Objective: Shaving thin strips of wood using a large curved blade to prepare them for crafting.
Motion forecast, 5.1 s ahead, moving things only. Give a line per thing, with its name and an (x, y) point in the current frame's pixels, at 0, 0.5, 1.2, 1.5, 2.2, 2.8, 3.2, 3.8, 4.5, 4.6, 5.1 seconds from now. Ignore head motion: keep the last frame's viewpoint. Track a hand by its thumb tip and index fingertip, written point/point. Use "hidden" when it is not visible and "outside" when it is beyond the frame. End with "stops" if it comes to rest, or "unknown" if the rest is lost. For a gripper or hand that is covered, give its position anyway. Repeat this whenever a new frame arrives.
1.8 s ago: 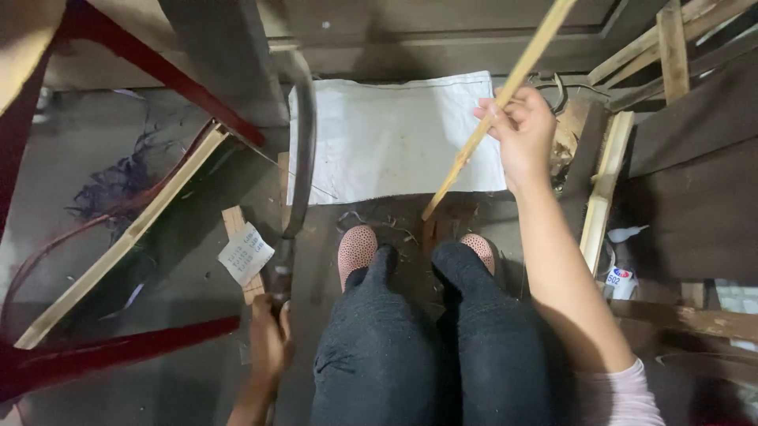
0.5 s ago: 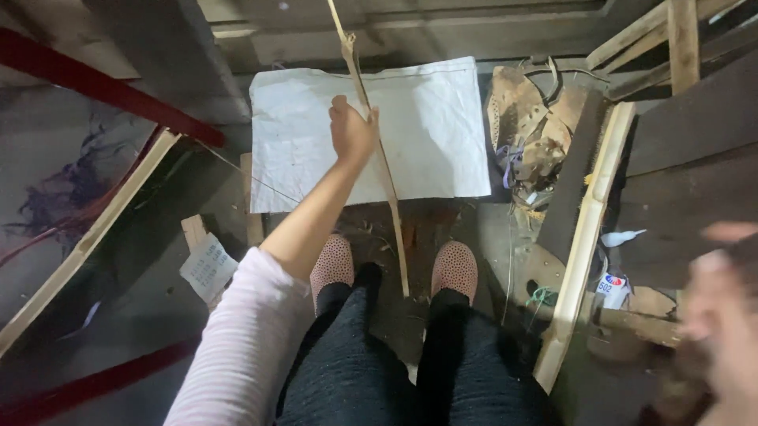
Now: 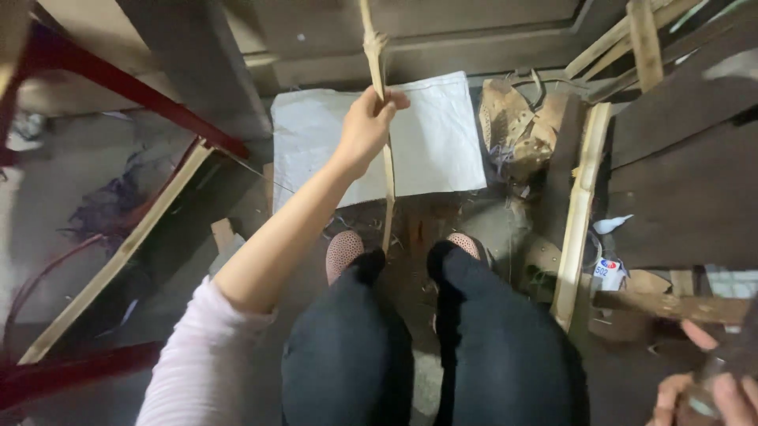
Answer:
long thin bamboo strip: (384, 106) (463, 74) (77, 168) (54, 342) (106, 344) (114, 361) (119, 366) (125, 345) (123, 335) (129, 345) (130, 344)
large curved hooked blade: (732, 355) (641, 325) (489, 275) (412, 307) (355, 330) (374, 313) (401, 303) (369, 323) (380, 310) (402, 289) (402, 290)
left hand: (393, 108)/(404, 100) (463, 97)/(456, 90) (326, 231)/(327, 202) (306, 270)/(299, 251) (290, 274)/(297, 290) (286, 282)/(273, 282) (283, 274)/(271, 273) (314, 256)/(291, 257) (311, 255)/(293, 242) (308, 258)/(288, 240) (297, 256)/(280, 233)
right hand: (723, 380)/(695, 334) outside (493, 357)/(486, 303) (432, 374)/(433, 337) (401, 390)/(395, 339) (414, 374)/(409, 326) (425, 357)/(422, 318) (425, 387)/(421, 339) (431, 372)/(428, 329) (438, 353)/(436, 316) (432, 351)/(432, 324)

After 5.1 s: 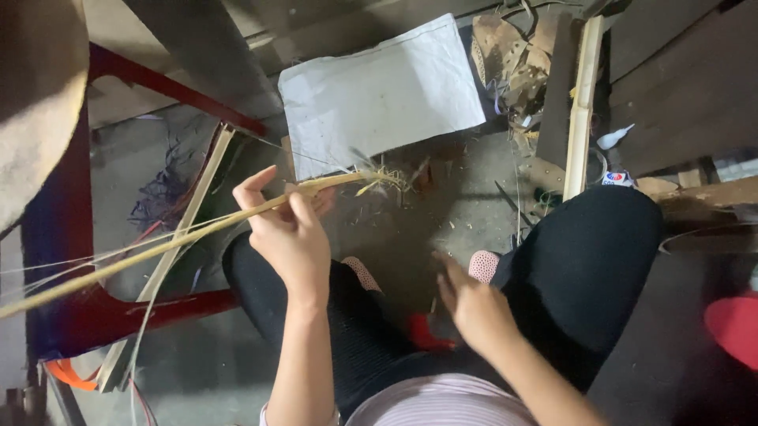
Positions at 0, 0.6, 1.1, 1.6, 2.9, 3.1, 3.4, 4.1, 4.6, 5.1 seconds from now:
long thin bamboo strip: (178, 243) (181, 238) (183, 241) (180, 240) (187, 186) (186, 194) (188, 173) (182, 193) (177, 199) (183, 197)
large curved hooked blade: (412, 231) (423, 223) (404, 242) (396, 254) (449, 256) (437, 251) (441, 256) (416, 240) (404, 238) (405, 232)
left hand: (291, 186)/(273, 167) (283, 191)/(263, 172) (287, 197)/(269, 178) (302, 198)/(282, 176) (316, 195)/(309, 196) (311, 191)/(302, 188) (314, 188)/(306, 186) (276, 170)/(265, 155) (277, 171)/(264, 154) (292, 171)/(278, 153)
right hand: (442, 282)/(443, 260) (444, 265)/(447, 249) (446, 289)/(440, 257) (450, 301)/(443, 264) (475, 294)/(474, 276) (462, 298)/(464, 282) (466, 296)/(463, 271) (437, 278)/(433, 258) (435, 286)/(432, 256) (438, 280)/(436, 251)

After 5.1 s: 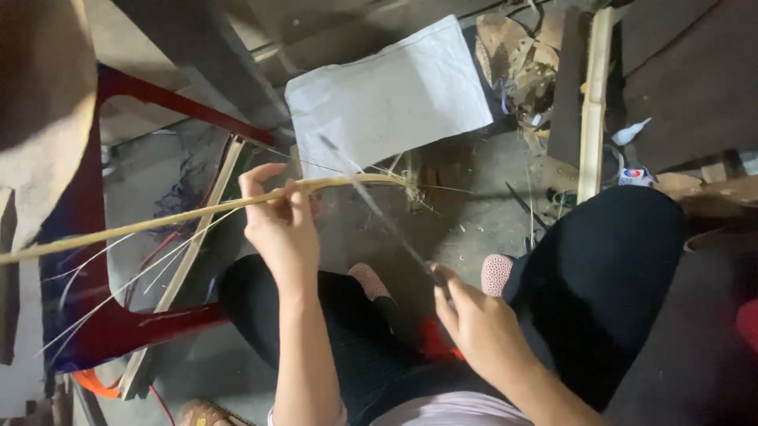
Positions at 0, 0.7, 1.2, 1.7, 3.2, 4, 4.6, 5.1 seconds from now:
long thin bamboo strip: (184, 217) (175, 230) (182, 229) (185, 228) (189, 221) (181, 234) (185, 236) (190, 229)
large curved hooked blade: (406, 245) (422, 240) (418, 242) (429, 236) (424, 257) (410, 251) (394, 260) (403, 258)
left hand: (292, 187)/(277, 171) (295, 191)/(279, 169) (289, 193)/(271, 166) (274, 197)/(256, 173) (286, 208)/(270, 183) (281, 210)/(260, 184) (285, 199)/(270, 183) (284, 194)/(269, 182)
right hand: (440, 294)/(438, 264) (451, 282)/(450, 260) (443, 283)/(445, 268) (444, 269)/(448, 256) (458, 304)/(459, 272) (441, 299)/(439, 273) (434, 306)/(433, 279) (438, 302)/(437, 274)

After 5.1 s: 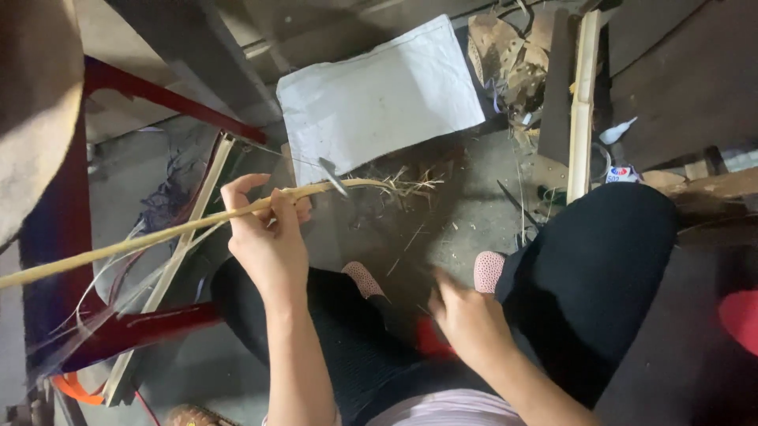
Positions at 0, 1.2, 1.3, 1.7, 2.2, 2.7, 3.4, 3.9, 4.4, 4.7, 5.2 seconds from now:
long thin bamboo strip: (184, 228) (182, 228) (186, 233) (187, 241) (223, 329) (253, 331) (341, 266) (357, 280) (342, 297) (333, 300) (344, 276)
large curved hooked blade: (400, 254) (395, 253) (416, 246) (433, 240) (426, 250) (425, 256) (422, 258) (452, 260) (464, 244) (454, 248) (476, 223)
left hand: (279, 192)/(263, 179) (256, 203)/(243, 182) (253, 203)/(241, 185) (255, 219)/(245, 203) (237, 303)/(243, 287) (346, 346)/(350, 332) (353, 262)/(359, 258) (364, 270)/(373, 282) (342, 293)/(351, 315) (329, 302)/(341, 323) (346, 270)/(360, 290)
right hand: (436, 298)/(435, 270) (430, 294)/(432, 277) (438, 282)/(441, 274) (450, 280)/(451, 275) (448, 286)/(452, 285) (446, 287)/(449, 285) (449, 283)/(464, 287) (488, 294)/(500, 285) (514, 274)/(534, 271) (500, 270)/(517, 265) (520, 272)/(532, 269)

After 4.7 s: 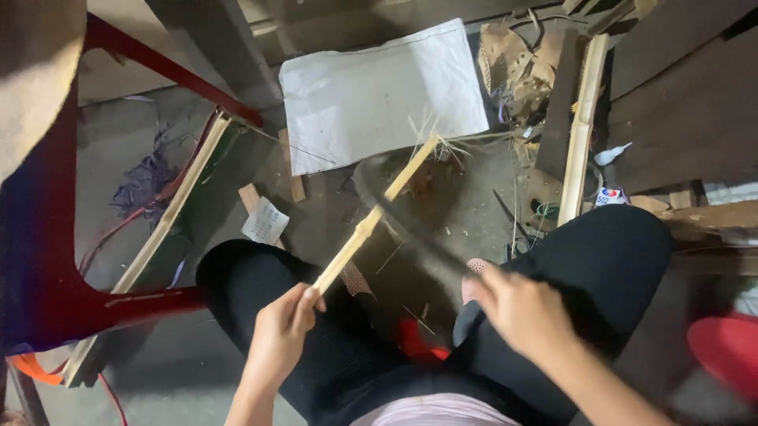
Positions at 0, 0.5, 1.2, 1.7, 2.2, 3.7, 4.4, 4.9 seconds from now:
long thin bamboo strip: (314, 293) (328, 271) (320, 276) (301, 288) (334, 266) (328, 302) (335, 247) (388, 274)
large curved hooked blade: (438, 252) (462, 230) (496, 210) (442, 259) (566, 196) (463, 247) (492, 218) (404, 250)
left hand: (310, 295)/(321, 316) (331, 264)/(342, 286) (325, 269)/(333, 294) (304, 282)/(313, 308) (346, 268)/(344, 261) (326, 297)/(333, 323) (333, 241)/(358, 248) (382, 266)/(398, 273)
right hand: (481, 277)/(497, 274) (500, 282)/(511, 279) (512, 265)/(532, 271) (498, 284)/(519, 282) (579, 219)/(539, 256) (506, 281)/(535, 280) (508, 268)/(500, 286) (428, 298)/(434, 264)

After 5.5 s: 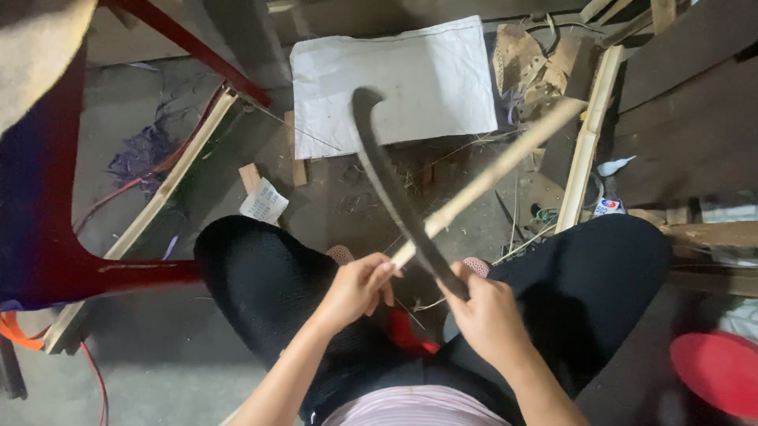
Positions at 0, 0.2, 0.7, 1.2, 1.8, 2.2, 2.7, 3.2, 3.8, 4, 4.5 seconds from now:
long thin bamboo strip: (388, 267) (341, 249) (393, 246) (408, 246) (359, 248) (354, 234) (358, 232) (305, 237) (369, 244) (384, 256) (386, 254)
large curved hooked blade: (417, 234) (499, 214) (454, 220) (456, 215) (448, 215) (374, 274) (382, 272) (436, 215) (415, 277) hidden hidden
left hand: (388, 265)/(398, 275) (347, 247)/(352, 245) (389, 254)/(389, 244) (346, 275)/(357, 280) (347, 259)/(368, 273) (345, 241)/(354, 251) (347, 244)/(357, 254) (306, 237)/(315, 242) (364, 248)/(369, 261) (384, 257)/(385, 270) (387, 253)/(388, 267)
right hand: (446, 288)/(453, 279) (484, 272)/(509, 247) (476, 247)/(442, 223) (478, 239)/(442, 231) (462, 244)/(438, 235) (410, 316)/(423, 301) (414, 310)/(425, 297) (438, 251)/(456, 257) (405, 248)/(398, 251) (393, 257)/(393, 258) (391, 253)/(391, 259)

